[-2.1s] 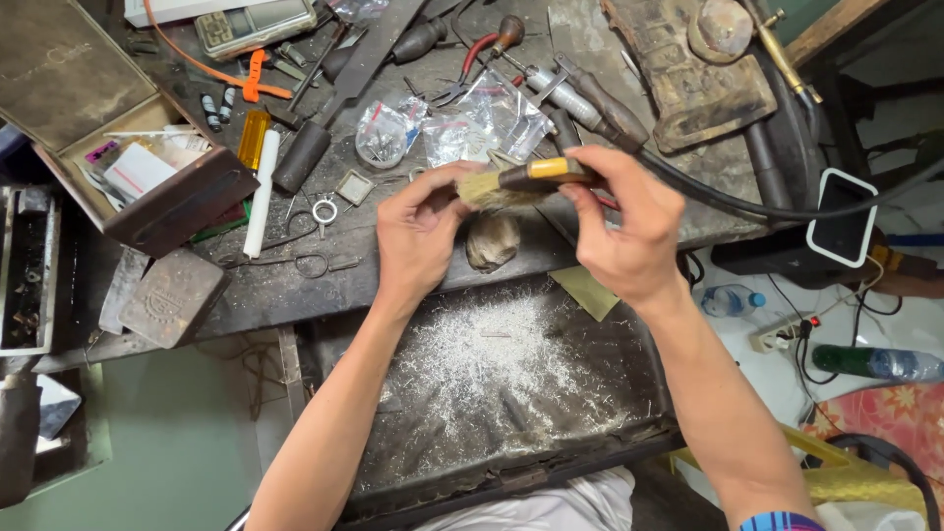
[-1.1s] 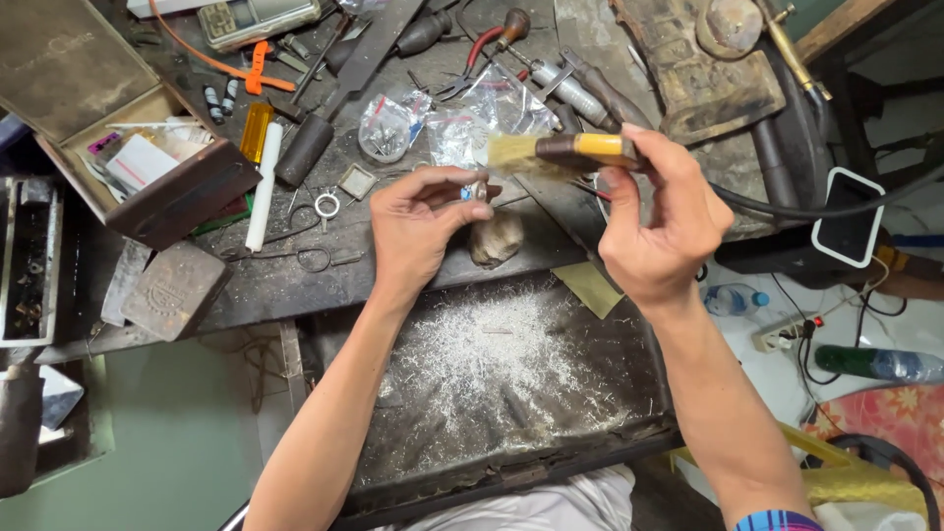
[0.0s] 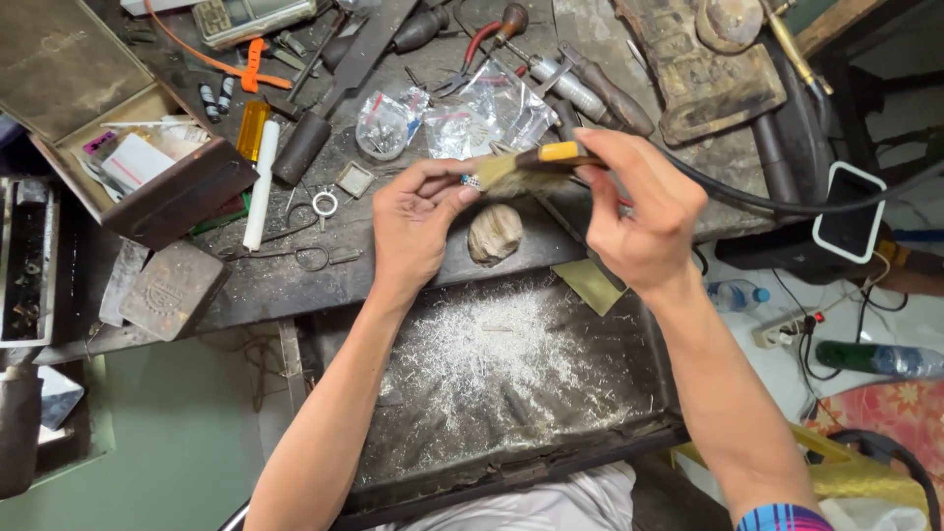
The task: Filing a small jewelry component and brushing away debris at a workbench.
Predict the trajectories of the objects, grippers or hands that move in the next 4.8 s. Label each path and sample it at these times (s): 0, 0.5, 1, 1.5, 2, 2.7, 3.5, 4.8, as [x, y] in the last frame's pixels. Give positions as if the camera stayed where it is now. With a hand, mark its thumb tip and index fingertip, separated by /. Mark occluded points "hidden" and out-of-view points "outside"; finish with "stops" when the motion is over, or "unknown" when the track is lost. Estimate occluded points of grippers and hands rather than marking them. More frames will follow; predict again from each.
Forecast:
paintbrush with yellow handle: [534, 162] [567, 136] [573, 127] [576, 126] [536, 158] [525, 150] [507, 163] [604, 106]
left hand: [475, 188]/[467, 160] [481, 192]/[465, 149] [481, 196]/[456, 140] [477, 194]/[453, 136] [482, 198]/[465, 152] [481, 195]/[469, 174] [474, 196]/[452, 169] [475, 189]/[461, 168]
right hand: [584, 154]/[574, 140] [619, 142]/[628, 118] [626, 138]/[651, 112] [627, 137]/[653, 111] [583, 169]/[581, 136] [586, 155]/[575, 134] [563, 162]/[556, 140] [484, 345]/[488, 367]

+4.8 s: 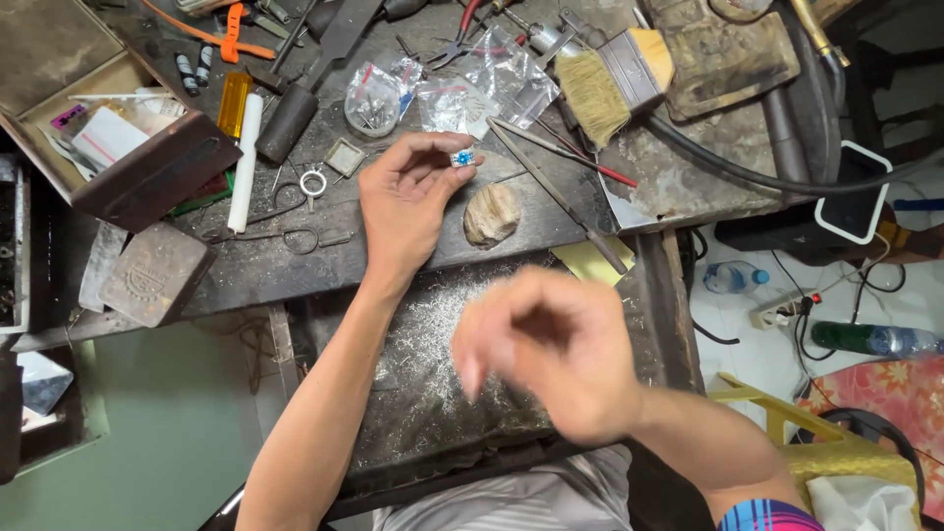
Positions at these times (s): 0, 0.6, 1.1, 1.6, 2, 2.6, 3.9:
silver ring with blue stone: [463, 158] [465, 156] [464, 158] [473, 160] [480, 156] [483, 159] [494, 162]
left hand: [475, 169]/[460, 146] [478, 167]/[466, 143] [477, 172]/[463, 148] [479, 166]/[471, 142] [480, 170]/[471, 140] [471, 161]/[477, 147] [485, 172]/[491, 144]

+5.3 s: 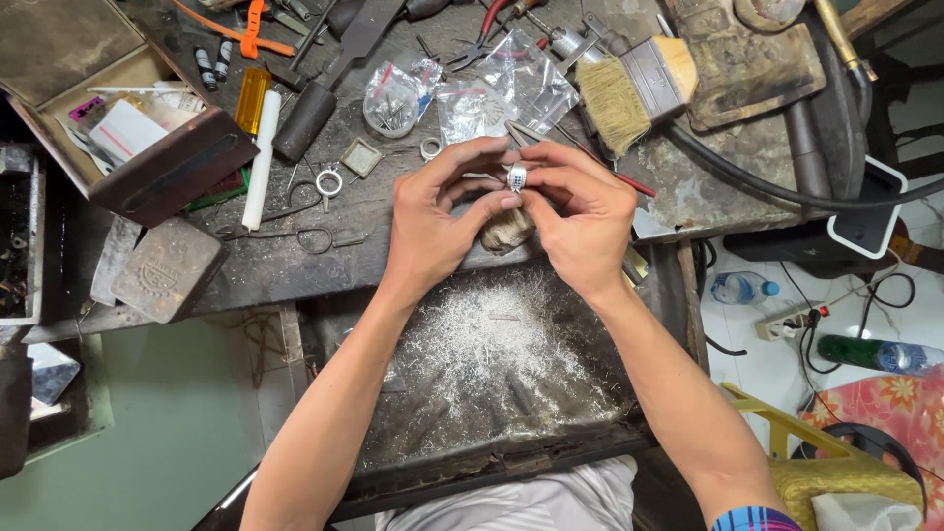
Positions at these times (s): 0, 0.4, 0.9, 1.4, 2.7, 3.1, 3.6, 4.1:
silver ring with blue stone: [516, 177] [518, 166] [506, 164] [512, 169] [432, 152] [433, 145] stops
left hand: [523, 197]/[507, 142] [525, 198]/[510, 147] [509, 180]/[501, 155] [509, 179]/[508, 158] [382, 144]/[437, 127] [379, 149]/[438, 113] [389, 140]/[436, 115] [402, 143]/[428, 112]
right hand: [514, 185]/[520, 178] [515, 171]/[518, 174] [518, 182]/[510, 176] [511, 183]/[519, 183] [544, 171]/[550, 168] stops

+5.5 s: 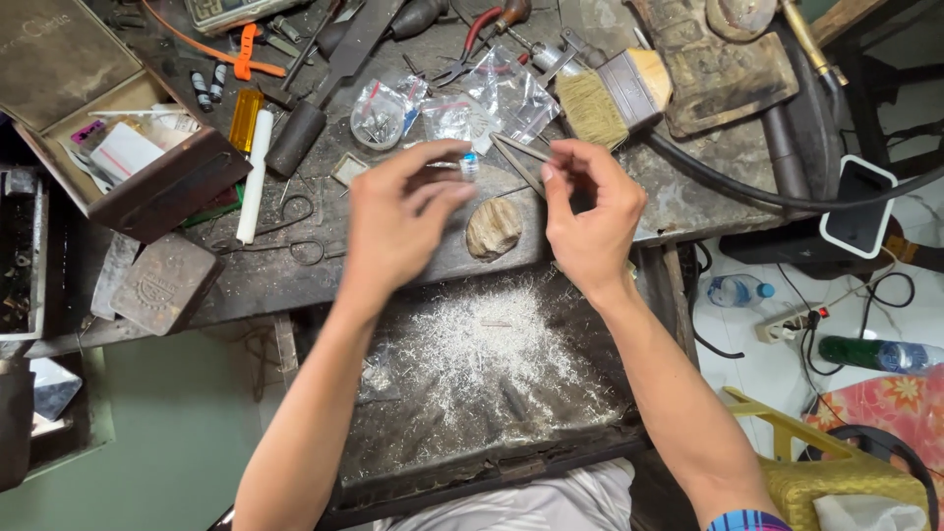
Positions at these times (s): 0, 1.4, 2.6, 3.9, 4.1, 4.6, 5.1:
silver ring with blue stone: [469, 164] [504, 206] [522, 225] [526, 219] stops
slim metal file with red handle: [534, 152] [521, 190] [523, 231] [527, 235] [521, 206] [534, 241] [529, 225]
left hand: [474, 190]/[467, 144] [506, 218]/[489, 214] [521, 238]/[505, 241] [512, 228]/[504, 241] [510, 230]/[505, 238] [498, 229]/[494, 236] [503, 231]/[510, 237]
right hand: [547, 166]/[551, 150] [547, 218]/[527, 191] [549, 290]/[526, 266] [550, 293]/[526, 272] [545, 271]/[523, 250] [547, 304]/[537, 277] [554, 288]/[529, 271]

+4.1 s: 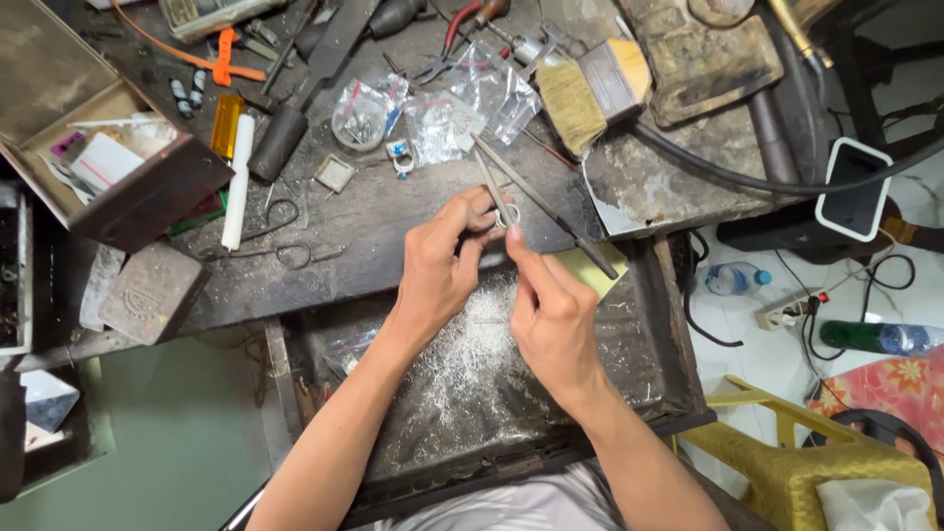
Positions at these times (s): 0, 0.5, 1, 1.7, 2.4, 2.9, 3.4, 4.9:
slim metal file with red handle: [500, 204] [516, 239] [510, 224] [515, 249] [511, 236] [516, 247] [499, 203] [508, 216]
right hand: [530, 267]/[507, 247] [533, 301]/[522, 274] [540, 284]/[514, 268] [534, 306]/[521, 284] [538, 300]/[512, 284] [542, 306]/[518, 293] [525, 260]/[502, 245] [536, 274]/[512, 256]

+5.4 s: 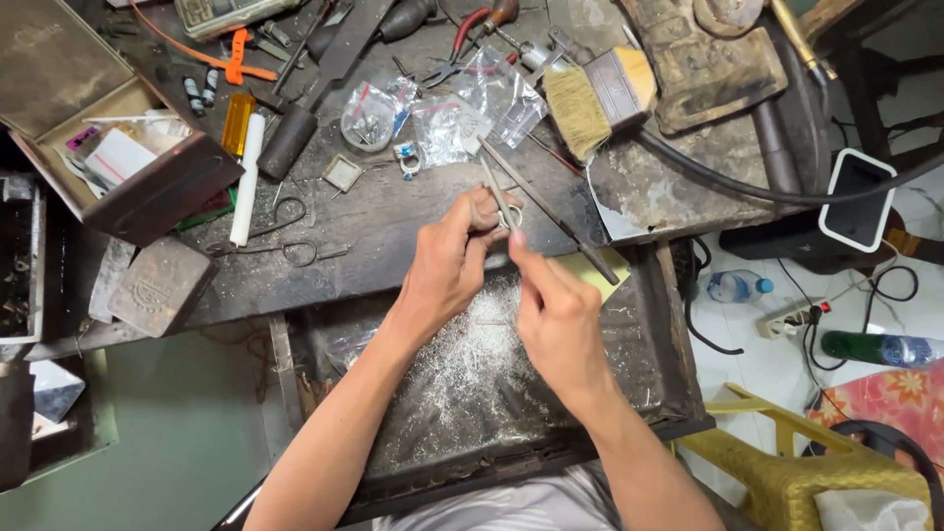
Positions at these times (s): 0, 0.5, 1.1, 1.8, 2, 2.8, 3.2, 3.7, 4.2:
slim metal file with red handle: [504, 209] [515, 247] [505, 201] [507, 213] [517, 244] [521, 246] [520, 253] [515, 233] [507, 200]
right hand: [532, 274]/[508, 254] [540, 306]/[515, 288] [533, 260]/[508, 244] [532, 275]/[508, 254] [538, 306]/[516, 289] [542, 309]/[520, 289] [541, 313]/[518, 293] [536, 287]/[512, 271] [530, 262]/[508, 246]

